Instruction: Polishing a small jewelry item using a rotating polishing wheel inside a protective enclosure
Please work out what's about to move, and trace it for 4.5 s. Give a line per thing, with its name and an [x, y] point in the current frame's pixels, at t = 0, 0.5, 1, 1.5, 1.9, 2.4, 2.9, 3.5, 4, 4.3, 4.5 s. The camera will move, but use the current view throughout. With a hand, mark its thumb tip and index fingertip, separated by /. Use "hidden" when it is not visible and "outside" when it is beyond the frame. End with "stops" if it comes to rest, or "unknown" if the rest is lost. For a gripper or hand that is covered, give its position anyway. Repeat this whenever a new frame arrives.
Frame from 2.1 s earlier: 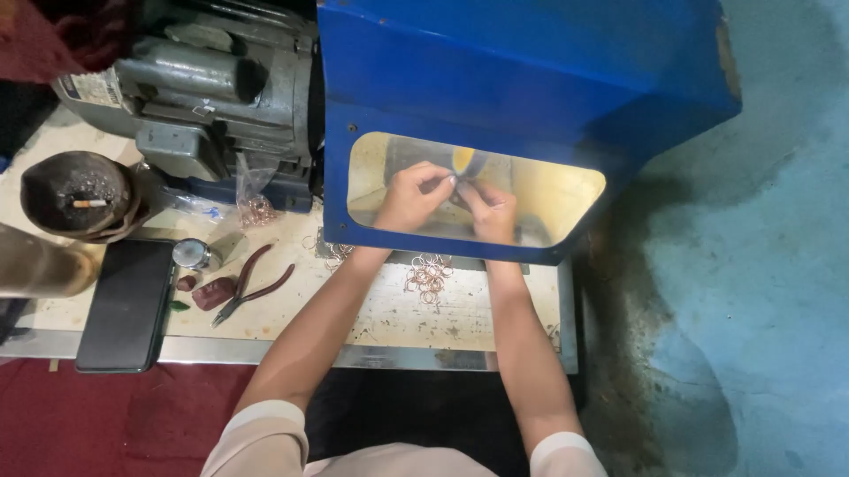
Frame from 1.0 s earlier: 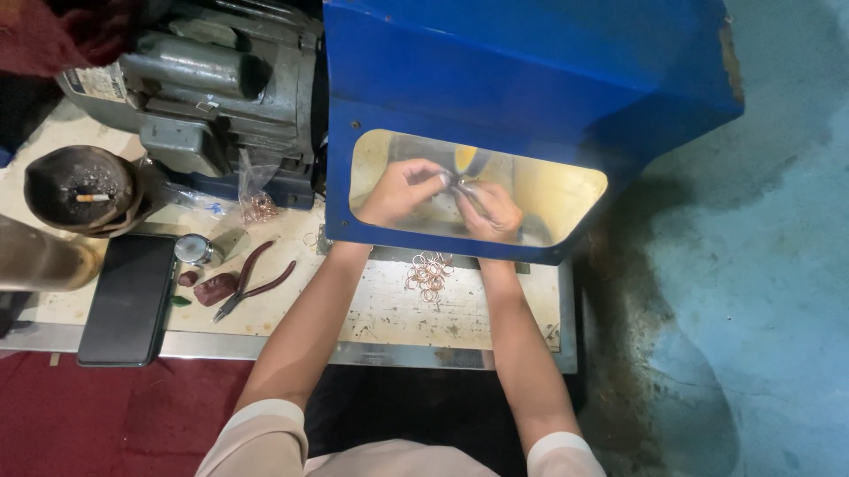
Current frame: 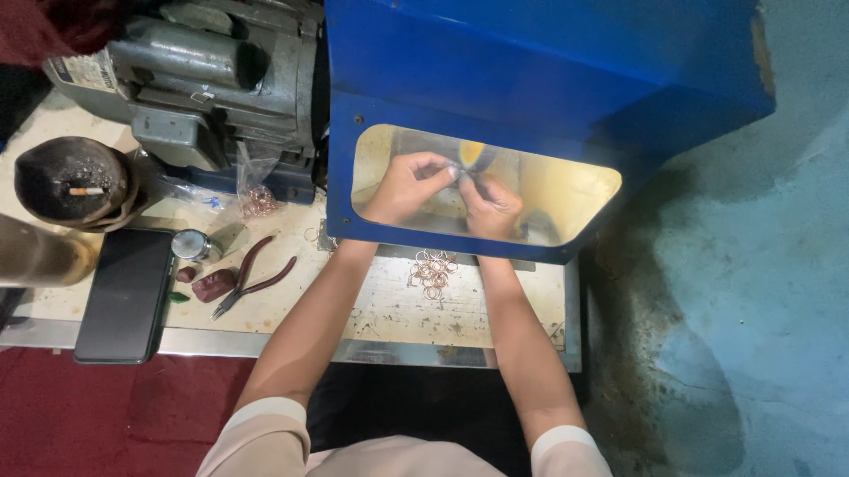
small metal ring: [459, 174] [462, 177] [457, 169] [457, 179] [462, 173] [462, 179] [460, 173] [464, 179] [458, 171] [446, 254] [435, 321]
left hand: [461, 168]/[462, 166] [459, 180]/[459, 169] [457, 169]/[454, 161] [456, 177]/[461, 170] [462, 171]/[469, 168] [457, 179]/[464, 174] [461, 168]/[468, 167] [463, 177]/[464, 167] [456, 170]/[457, 162] [424, 255]/[416, 227] [426, 340]/[434, 320]
right hand: [458, 172]/[460, 181] [462, 180]/[463, 179] [462, 172]/[459, 176] [456, 187]/[456, 183] [468, 179]/[467, 183] [465, 187]/[469, 181] [466, 177]/[465, 186] [465, 188]/[468, 184] [459, 174]/[460, 176] [455, 240]/[464, 234] [433, 324]/[437, 319]

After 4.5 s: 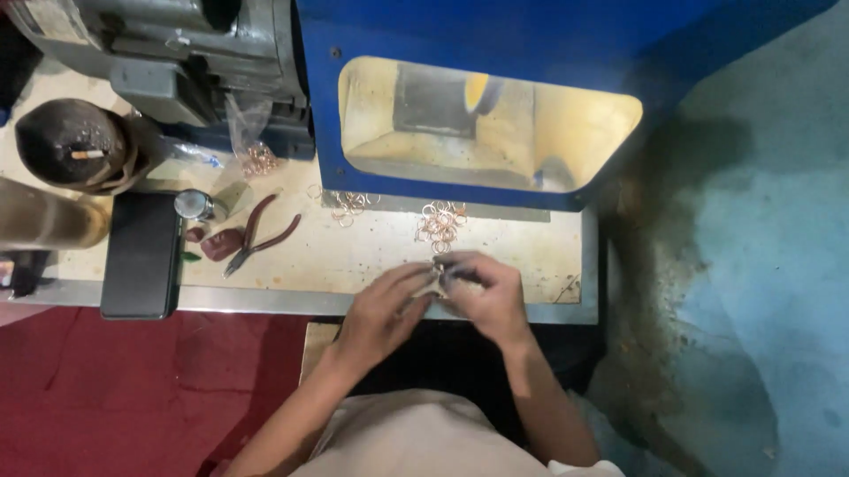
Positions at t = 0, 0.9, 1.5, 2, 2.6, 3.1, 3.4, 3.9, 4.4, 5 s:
small metal ring: [440, 277] [459, 336] [477, 351] [468, 366] [463, 361] [462, 360] [462, 359] [360, 237] hidden hidden
small metal ring: hidden hidden hidden hidden hidden hidden hidden hidden [460, 224] [459, 136]
left hand: [431, 295]/[438, 275] [441, 354]/[449, 335] [463, 371]/[462, 354] [459, 385]/[458, 374] [456, 380]/[453, 363] [452, 379]/[450, 361] [455, 380]/[452, 361] [360, 246]/[359, 237] [353, 209]/[351, 202] [461, 142]/[460, 125]
right hand: [439, 280]/[443, 274] [460, 339]/[466, 322] [478, 346]/[478, 330] [466, 353]/[460, 338] [468, 352]/[461, 339] [467, 352]/[460, 336] [464, 348]/[457, 335] [465, 251]/[465, 243] [460, 231]/[462, 224] [465, 135]/[462, 141]

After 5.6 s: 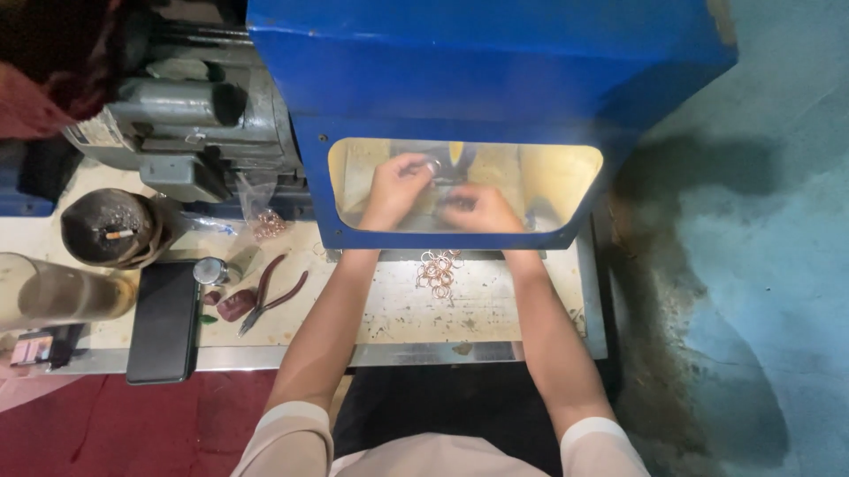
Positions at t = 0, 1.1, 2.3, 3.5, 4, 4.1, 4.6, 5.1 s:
small metal ring: [432, 166] [420, 159] [453, 168] [449, 163] [449, 164] [452, 172] stops
left hand: [434, 167]/[429, 155] [422, 157]/[414, 146] [455, 164]/[454, 159] [450, 164]/[453, 162] [449, 167]/[449, 163] [449, 170]/[450, 166] [452, 167]/[453, 162] [449, 174]/[453, 173]
right hand: [436, 215]/[441, 198] [458, 173]/[497, 143] [460, 169]/[458, 177] [458, 173]/[464, 171] [454, 170]/[456, 170] [456, 174]/[459, 173] [454, 170]/[461, 167] [448, 178]/[452, 179]

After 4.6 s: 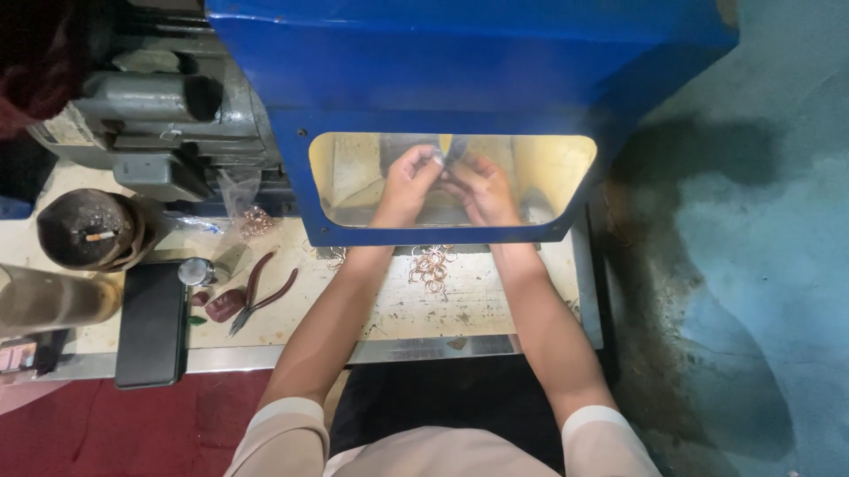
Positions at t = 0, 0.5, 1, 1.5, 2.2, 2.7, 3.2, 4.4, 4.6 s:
left hand: [442, 158]/[443, 153] [440, 165]/[444, 164] [445, 165]/[448, 160] [440, 166]/[444, 162] [442, 160]/[445, 156] [438, 177]/[444, 174] [443, 161]/[445, 158] [445, 158]/[442, 151] [436, 157]/[435, 150]
right hand: [445, 161]/[452, 157] [438, 169]/[443, 170] [447, 166]/[449, 165] [441, 165]/[447, 167] [442, 163]/[448, 166] [440, 176]/[446, 175] [441, 163]/[448, 168] [447, 158]/[446, 161] [435, 160]/[436, 166]

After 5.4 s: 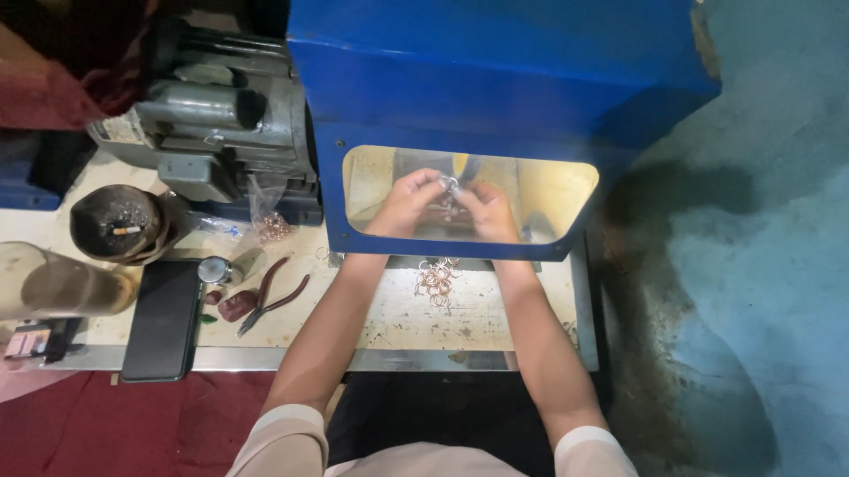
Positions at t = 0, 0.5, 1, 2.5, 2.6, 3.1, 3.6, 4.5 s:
right hand: [447, 190]/[450, 190] [458, 187]/[465, 184] [464, 187]/[466, 183] [454, 185]/[455, 188] [450, 192]/[453, 195] [456, 186]/[459, 194] [456, 183]/[457, 187] [451, 184]/[455, 185]

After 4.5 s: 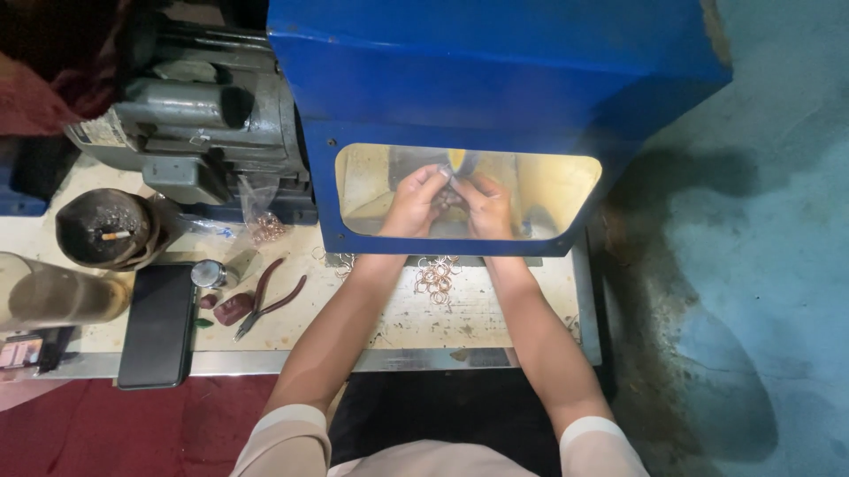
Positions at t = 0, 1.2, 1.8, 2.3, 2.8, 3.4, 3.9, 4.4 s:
small metal ring: [447, 172] [458, 178] [446, 173] [459, 189] [459, 190] [446, 176] stops
left hand: [453, 173]/[455, 170] [459, 180]/[462, 174] [447, 171]/[448, 165] [453, 191]/[455, 183] [452, 191]/[456, 182] [444, 176]/[443, 169] [447, 175]/[447, 168] [437, 178]/[440, 170]
right hand: [446, 176]/[450, 177] [462, 180]/[460, 186] [451, 177]/[450, 185] [456, 196]/[463, 192] [454, 196]/[463, 191] [443, 178]/[440, 179] [448, 181]/[445, 189] [444, 183]/[444, 182]

